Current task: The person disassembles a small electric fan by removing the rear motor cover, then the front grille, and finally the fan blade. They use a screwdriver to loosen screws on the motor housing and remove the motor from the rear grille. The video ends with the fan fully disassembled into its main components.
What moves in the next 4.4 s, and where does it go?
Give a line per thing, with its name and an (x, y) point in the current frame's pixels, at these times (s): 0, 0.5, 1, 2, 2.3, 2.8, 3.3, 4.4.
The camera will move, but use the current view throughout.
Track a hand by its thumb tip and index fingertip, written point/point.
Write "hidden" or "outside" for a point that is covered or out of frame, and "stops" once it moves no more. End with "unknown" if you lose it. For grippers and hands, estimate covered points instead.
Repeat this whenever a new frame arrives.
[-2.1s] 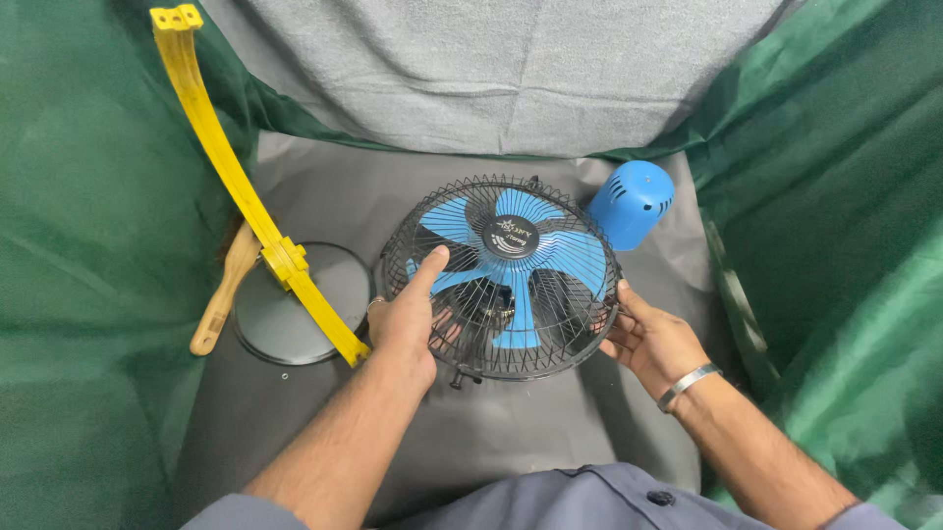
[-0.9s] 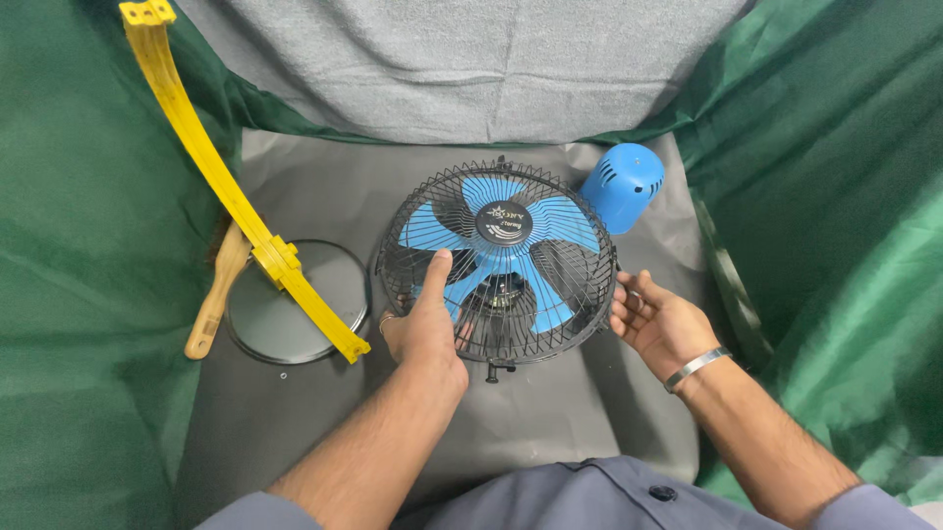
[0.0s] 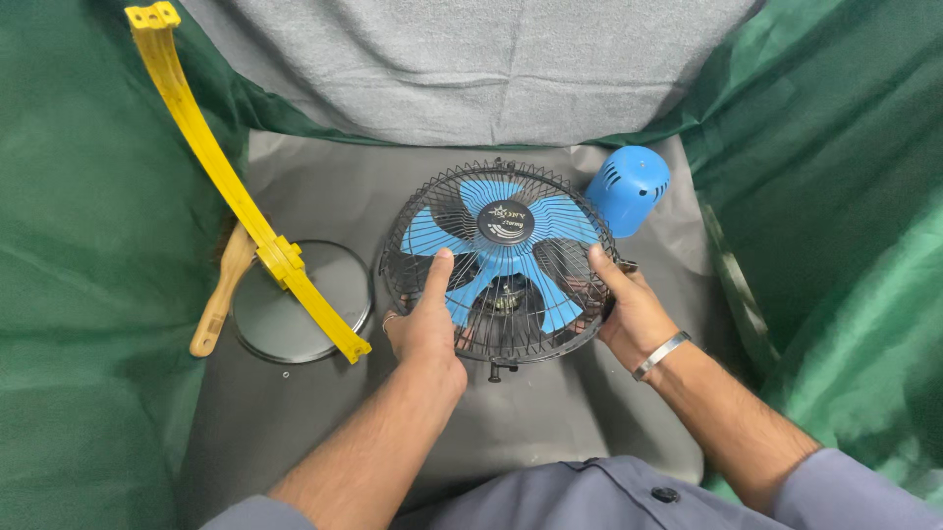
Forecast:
left hand: (446, 258)/(402, 304) (439, 222)/(448, 250) (448, 249)/(423, 289) (473, 263)/(426, 289) (428, 220)/(429, 240) (454, 239)/(451, 261) (462, 246)/(438, 276) (442, 257)/(353, 273)
right hand: (602, 248)/(574, 257) (603, 223)/(580, 228) (618, 303)/(598, 315) (600, 306)/(588, 301) (605, 293)/(597, 285) (615, 294)/(602, 313) (581, 333)/(603, 326) (612, 263)/(624, 259)

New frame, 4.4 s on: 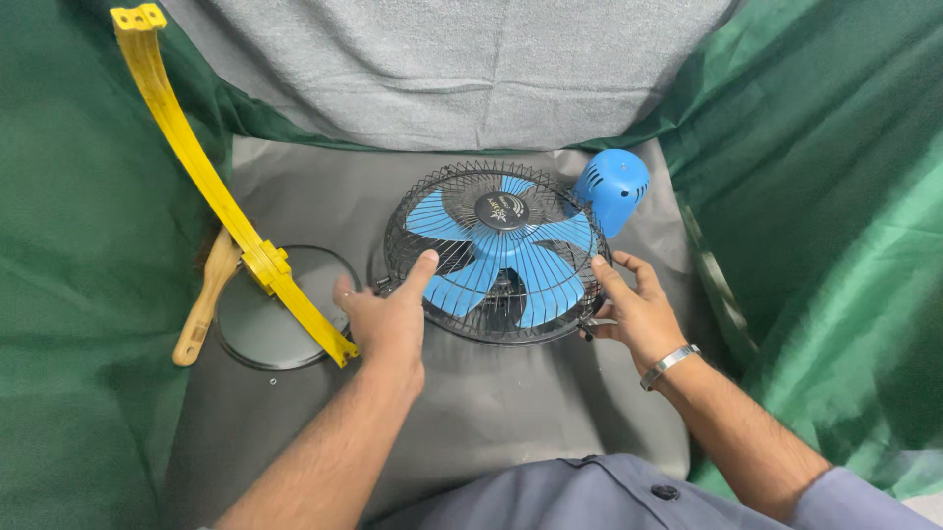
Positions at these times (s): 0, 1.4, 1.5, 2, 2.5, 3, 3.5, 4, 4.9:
black wire front grille with logo cap: (497, 244) (500, 248) (498, 249) (505, 248) (502, 254) (491, 255) (496, 256) (472, 266) (473, 268)
black wire rear grille with motor: (498, 280) (499, 280) (497, 280) (503, 279) (497, 280) (488, 282) (494, 285) (474, 294) (474, 294)
blue five-wing fan blade: (498, 238) (498, 239) (497, 240) (503, 239) (496, 242) (490, 247) (496, 250) (474, 256) (473, 260)
blue plastic motor cover: (611, 190) (609, 187) (610, 187) (597, 127) (351, 162) (345, 181) stops
left hand: (432, 261)/(343, 280) (431, 232)/(375, 238) (430, 230)/(392, 235) (430, 232)/(391, 235) (430, 235)/(397, 232) (420, 243)/(400, 242) (425, 246)/(418, 267) (397, 251)/(395, 269) (418, 234)/(361, 233)
right hand: (598, 262)/(609, 259) (615, 200)/(650, 181) (606, 199)/(647, 162) (588, 134)/(639, 78) (349, 182)/(352, 97) (475, 144)/(488, 98) (594, 225)/(585, 229) (577, 238)/(563, 238) (559, 247)/(582, 232)

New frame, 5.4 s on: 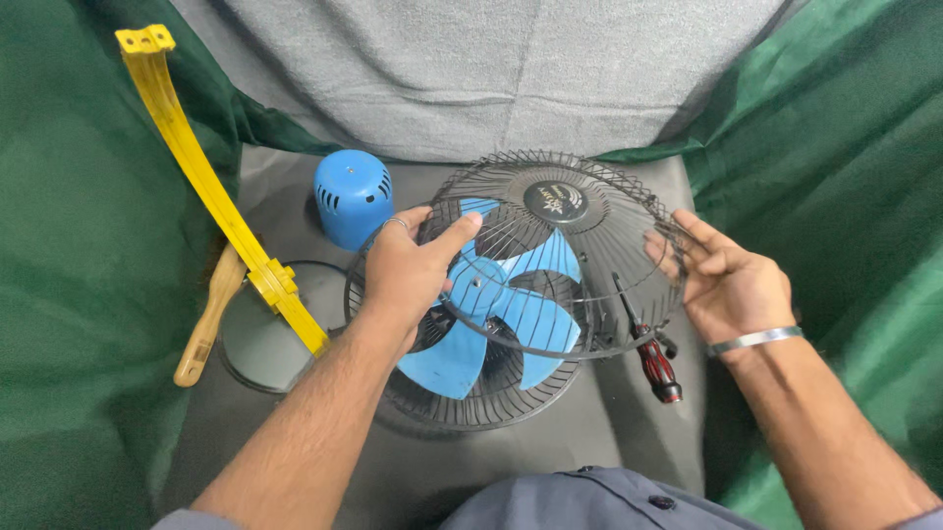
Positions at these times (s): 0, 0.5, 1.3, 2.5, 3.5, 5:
black wire front grille with logo cap: (553, 247) (738, 167) (624, 231) (614, 233) stops
black wire rear grille with motor: (469, 317) (469, 317) (477, 312) (468, 309) (488, 309) (507, 301)
blue five-wing fan blade: (477, 286) (477, 286) (477, 286) (477, 286) (508, 282) (512, 282)
left hand: (473, 222)/(447, 220) (519, 148)/(525, 167) (420, 284)/(409, 244) (407, 296)/(377, 256) (390, 295)/(360, 244) (422, 306)/(432, 289)
right hand: (699, 257)/(671, 215) (861, 191)/(860, 206) (690, 284)/(679, 294) (673, 353)/(692, 335) (490, 317)/(512, 252) (510, 308)/(500, 249)

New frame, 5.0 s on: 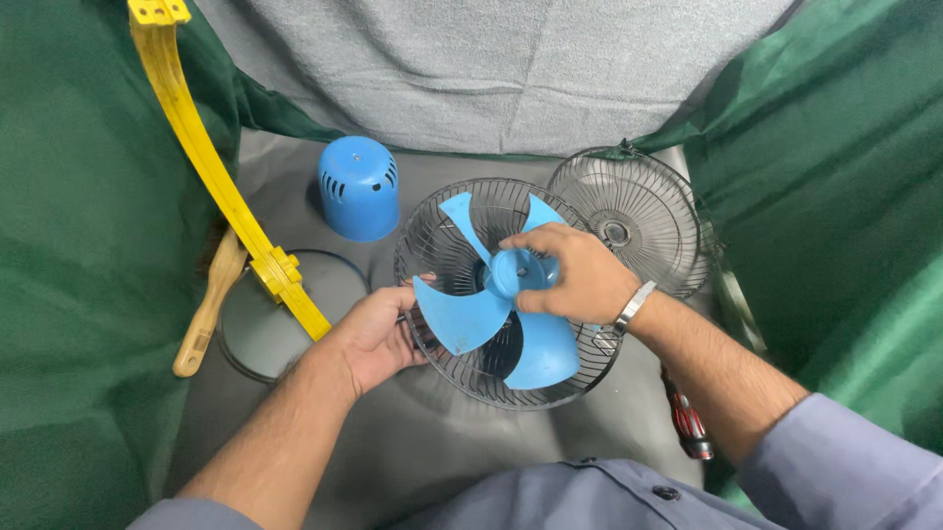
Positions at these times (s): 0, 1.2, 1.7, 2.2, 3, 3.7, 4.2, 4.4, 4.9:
blue five-wing fan blade: (517, 274) (506, 278) (508, 279) (510, 280) (503, 277) (552, 236) (665, 209) (642, 225) (640, 224)
left hand: (424, 296)/(433, 280) (416, 323)/(441, 304) (418, 307)/(426, 283) (422, 301)/(430, 279) (416, 310)/(429, 307) (417, 322)/(429, 293) (421, 323)/(431, 283) stops
right hand: (515, 300)/(505, 240) (494, 311)/(504, 246) (487, 302)/(515, 244) (490, 297)/(510, 250) (500, 267)/(507, 253) (557, 232)/(556, 224) (679, 220)/(674, 224) (647, 236)/(635, 233) (593, 286)/(598, 259)

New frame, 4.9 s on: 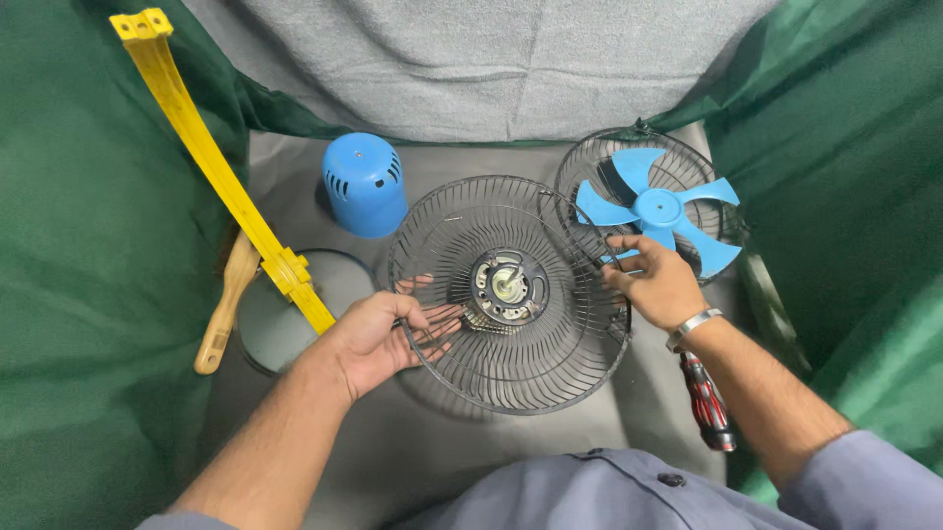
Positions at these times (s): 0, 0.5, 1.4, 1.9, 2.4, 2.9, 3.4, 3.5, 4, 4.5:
red and black screwdriver: (701, 390) (701, 390) (701, 390) (722, 389) (684, 325) (596, 345) (588, 364) stops
bunch of small metal screws: (619, 325) (619, 325) (619, 325) (619, 325) (619, 325) (619, 325) (649, 332) (655, 326) (649, 334) (640, 345)
left hand: (421, 322)/(431, 282) (410, 268)/(392, 217) (500, 298)/(489, 301) (502, 294)/(496, 284) (498, 289)/(495, 286) (499, 292)/(490, 290) (500, 295)/(491, 291) (499, 296)/(498, 283) (501, 292)/(490, 298) (501, 290)/(488, 298)
right hand: (607, 275)/(611, 246) (612, 299)/(613, 263) (654, 368)/(692, 340) (707, 377)/(693, 352) (702, 338)/(680, 316) (604, 366)/(615, 347) (637, 342)/(653, 322) (640, 334)/(651, 314) (627, 332)/(625, 323) (588, 400)/(592, 358)

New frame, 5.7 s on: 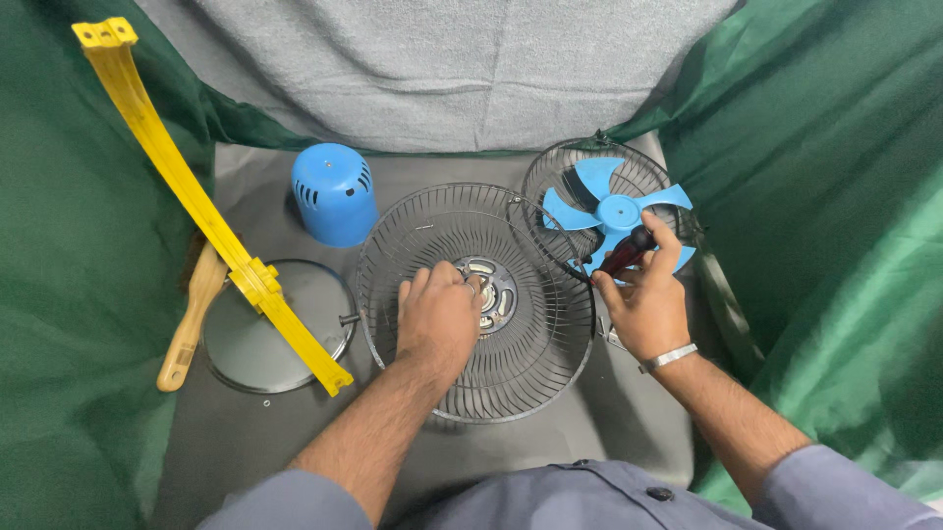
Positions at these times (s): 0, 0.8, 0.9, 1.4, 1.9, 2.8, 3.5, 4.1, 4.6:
red and black screwdriver: (619, 256) (596, 177) (579, 178) (536, 186) (518, 201) (477, 192) (467, 187) (462, 194) (457, 198)
left hand: (481, 295)/(471, 301) (474, 294)/(462, 301) (474, 297)/(462, 299) (474, 293)/(465, 301) (473, 290)/(467, 298) (469, 285)/(462, 290) (469, 289)/(464, 282) (469, 289)/(465, 282) (470, 291)/(465, 290)
right hand: (598, 276)/(650, 218) (570, 198)/(664, 116) (556, 200)/(644, 111) (515, 211)/(585, 120) (496, 226)/(547, 141) (475, 183)/(493, 134) (458, 167)/(474, 133) (449, 181)/(467, 136) (440, 190)/(454, 147)

